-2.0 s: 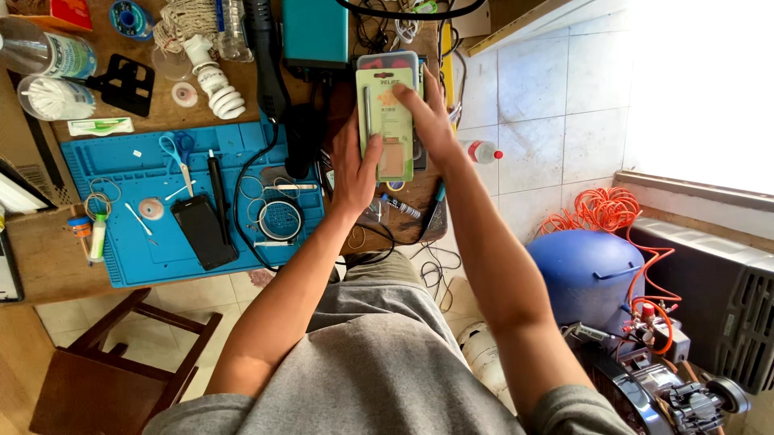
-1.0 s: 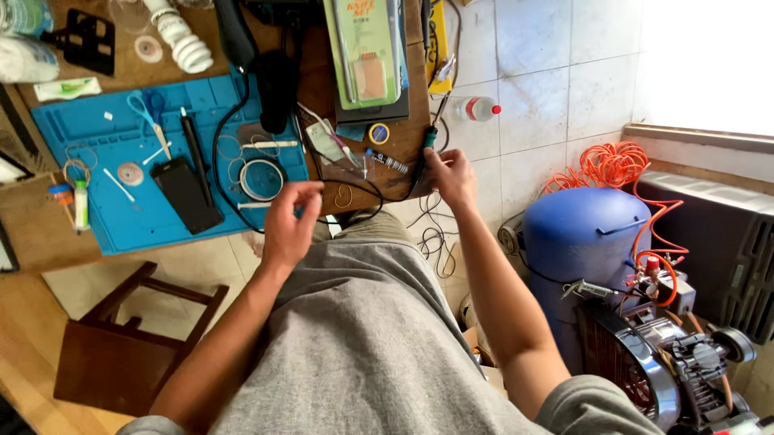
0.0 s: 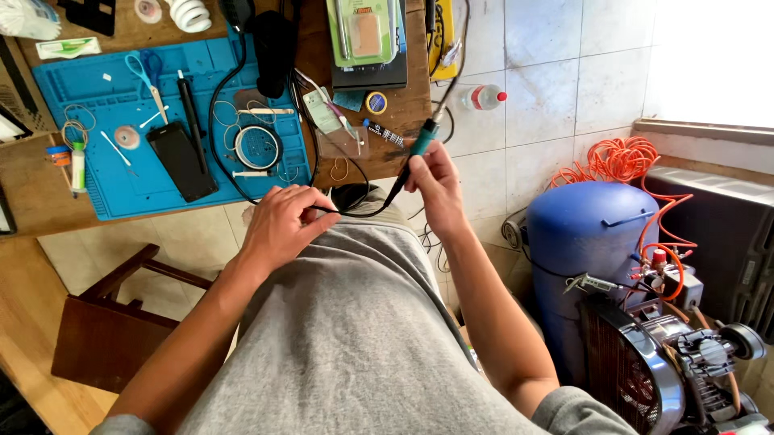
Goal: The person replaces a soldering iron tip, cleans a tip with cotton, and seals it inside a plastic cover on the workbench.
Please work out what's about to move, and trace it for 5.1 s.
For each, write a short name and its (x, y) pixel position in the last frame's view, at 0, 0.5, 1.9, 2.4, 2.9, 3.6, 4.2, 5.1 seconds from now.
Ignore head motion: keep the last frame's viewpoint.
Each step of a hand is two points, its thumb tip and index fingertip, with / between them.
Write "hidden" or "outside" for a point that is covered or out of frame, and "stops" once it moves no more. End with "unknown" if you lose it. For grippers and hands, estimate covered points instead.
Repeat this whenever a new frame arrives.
teal-handled soldering iron: (423, 140) (376, 156) (342, 159) (327, 164) (320, 171) (310, 174) (304, 163) (206, 146)
metal soldering iron sleeve with nut: (441, 106) (378, 117) (328, 122) (318, 131) hidden hidden (298, 118) (236, 115)
left hand: (342, 218)/(330, 212) (333, 199)/(334, 175) (286, 115)/(332, 83) (299, 116)/(338, 111) (303, 122)/(336, 107) (286, 120)/(331, 128) (301, 153)/(327, 130) (223, 147)/(253, 142)
right hand: (414, 159)/(412, 154) (369, 178)/(376, 165) (338, 182)/(349, 166) (336, 186)/(345, 170) (327, 193)/(338, 175) (319, 198)/(331, 179) (307, 192)/(319, 171) (338, 110)/(350, 107)

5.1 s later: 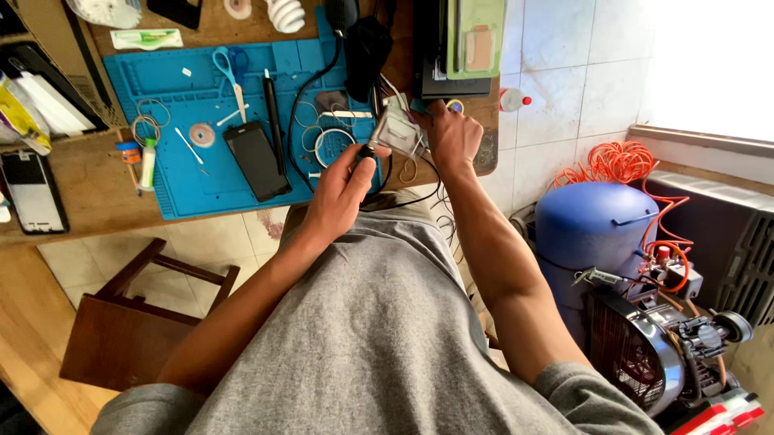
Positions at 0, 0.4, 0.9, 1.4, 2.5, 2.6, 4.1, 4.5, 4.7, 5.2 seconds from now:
teal-handled soldering iron: (364, 160) (363, 140) (373, 136) (370, 147) (420, 161) (419, 162) (404, 157) (404, 158) (390, 165) (356, 175)
small blue square sponge: (418, 108) (422, 106) (410, 140) (417, 129) (425, 115) (426, 115) (448, 169) (458, 164) stops
metal soldering iron sleeve with nut: (379, 128) (378, 109) (380, 91) (382, 112) hidden hidden (419, 124) (421, 122) (410, 126) (367, 143)
left hand: (368, 159)/(386, 153) (370, 141)/(386, 134) (399, 137)/(393, 129) (384, 145)/(387, 155) (425, 154)/(434, 175) (427, 154)/(432, 175) (404, 155)/(416, 176) (418, 158)/(410, 154) (402, 165)/(395, 148) (364, 171)/(369, 161)
right hand: (423, 117)/(434, 115) (427, 117)/(437, 115) (430, 145)/(427, 142) (425, 122)/(423, 125) (438, 113)/(417, 111) (441, 111)/(423, 113) (459, 153)/(469, 164) (409, 144)/(414, 141) (391, 149)/(401, 144) (353, 162)/(358, 157)

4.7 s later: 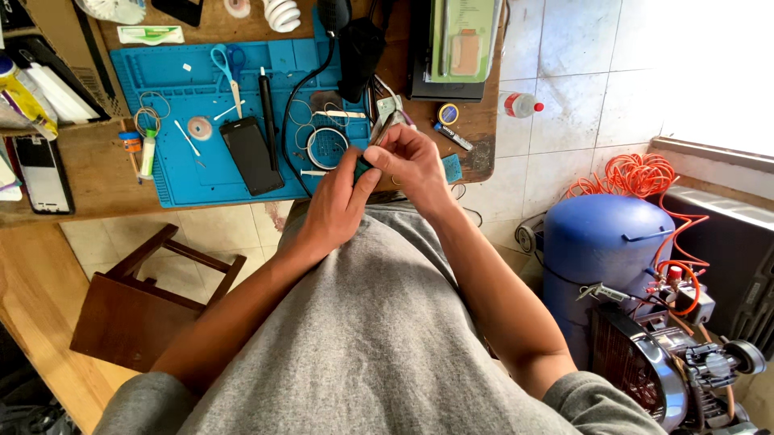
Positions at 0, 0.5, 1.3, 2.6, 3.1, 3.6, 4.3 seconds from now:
teal-handled soldering iron: (363, 167) (328, 175) (324, 173) (315, 176) stops
metal soldering iron sleeve with nut: (383, 129) (340, 144) (334, 146) (323, 151) (324, 157) (330, 153) (331, 145)
left hand: (371, 168)/(370, 150) (333, 172)/(342, 162) (314, 169)/(337, 171) (303, 171)/(334, 170) (302, 176)/(333, 178) (305, 174)/(336, 182) (306, 173)/(338, 161)
right hand: (364, 151)/(376, 147) (326, 162)/(332, 158) (326, 163)/(334, 156) (323, 160)/(310, 148) (321, 166)/(311, 157) (319, 171)/(315, 160) (324, 159)/(311, 148)

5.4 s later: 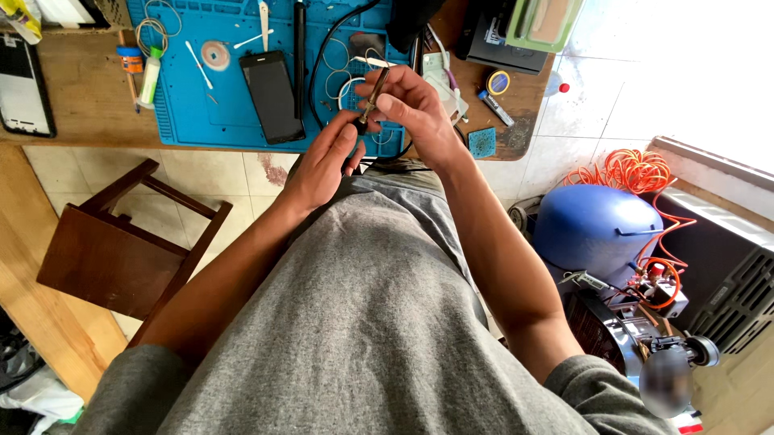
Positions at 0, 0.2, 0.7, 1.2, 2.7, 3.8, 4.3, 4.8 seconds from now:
teal-handled soldering iron: (356, 134) (345, 135) (324, 133) (307, 139) (251, 139) (265, 139) (278, 141) (310, 134)
metal soldering iron sleeve with nut: (379, 87) (367, 84) (341, 86) (311, 96) (216, 114) (204, 87) stops
short silver soldering tip: hidden hidden hidden hidden hidden (208, 101) (191, 103) (209, 102)
left hand: (352, 127)/(375, 122) (340, 127)/(364, 124) (318, 128)/(342, 122) (302, 134)/(324, 121) (228, 129)/(247, 117) (210, 110)/(223, 106) (192, 105)/(191, 106) (246, 140)/(241, 145)
right hand: (378, 99)/(370, 84) (366, 90)/(366, 95) (330, 115)/(339, 108) (311, 120)/(315, 118) (260, 156)/(265, 143) (279, 156)/(285, 148) (292, 156)/(297, 148) (315, 156)/(318, 139)

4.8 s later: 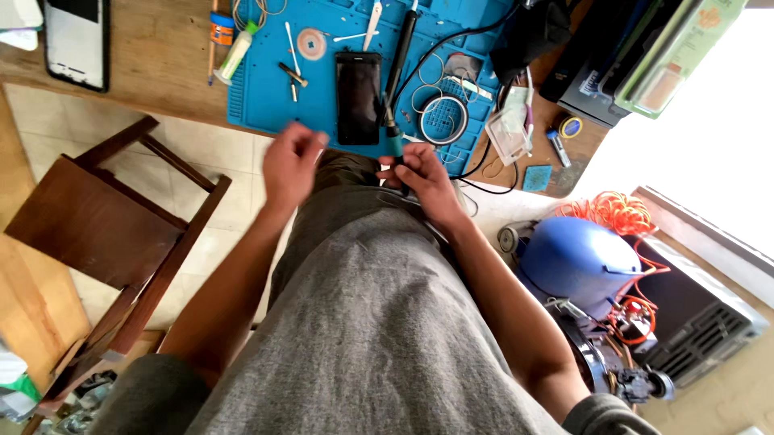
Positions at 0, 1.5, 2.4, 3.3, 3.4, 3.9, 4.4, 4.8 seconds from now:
teal-handled soldering iron: (395, 145) (438, 170) (398, 170) (411, 166) (401, 162) (457, 169) (471, 166) (480, 167)
black smartphone: (358, 98) (358, 98) (358, 98) (358, 98) (358, 98) (357, 96) (354, 92) (278, 18)
clear plastic blister cover: (508, 138) (523, 144) (531, 139) stops
left hand: (325, 137)/(316, 141) (447, 184)/(441, 172) (404, 184)/(405, 168) (419, 182)/(407, 178) (413, 179)/(402, 176) (368, 127)/(353, 84) (379, 108)/(339, 73) (284, 16)/(276, 14)
right hand: (397, 168)/(401, 151) (519, 178)/(544, 163) (484, 170)/(490, 166) (414, 187)/(425, 165) (398, 183)/(409, 162) (449, 175)/(456, 171) (462, 173)/(471, 173) (472, 172)/(480, 173)

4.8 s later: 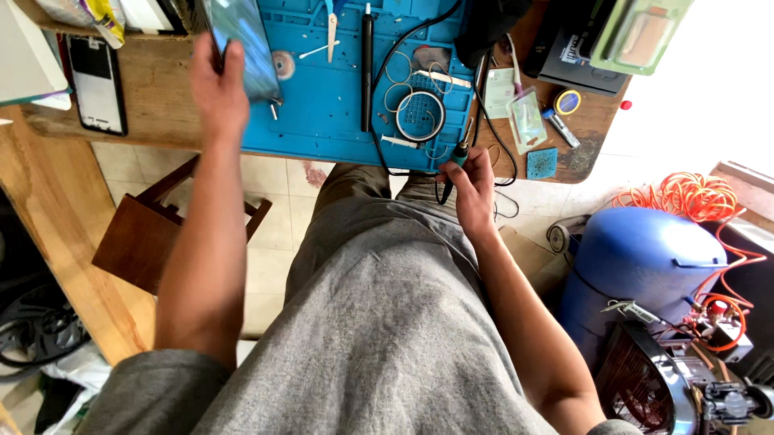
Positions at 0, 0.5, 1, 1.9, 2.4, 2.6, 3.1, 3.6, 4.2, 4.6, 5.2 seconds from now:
teal-handled soldering iron: (458, 157) (521, 185) (524, 183) (540, 165) (556, 154) (556, 151) (546, 155) (529, 153) (529, 147) (525, 166) (507, 169)
dark metal soldering tip: hidden hidden hidden hidden (527, 69) (521, 88) (498, 139) (483, 150) (489, 147) (485, 107) (492, 104)
black smartphone: (242, 46) (254, 6) (260, 5) stops
left hand: (235, 42)/(236, 42) (245, 2)/outside (491, 48)/(476, 32) (479, 62)/(487, 52) (528, 63)/(527, 58) (520, 85)/(515, 77) (485, 139)/(475, 130) (483, 163)/(479, 171) (493, 160)/(492, 157) (491, 124)/(488, 115) (496, 120)/(497, 108)
right hand: (450, 163)/(460, 163) (505, 178)/(505, 202) (507, 173)/(510, 192) (527, 160)/(525, 174) (543, 151)/(538, 164) (540, 149)/(540, 165) (505, 159)/(509, 141) (490, 153)/(487, 144) (496, 151)/(492, 141) (530, 168)/(499, 164) (508, 176)/(492, 179)

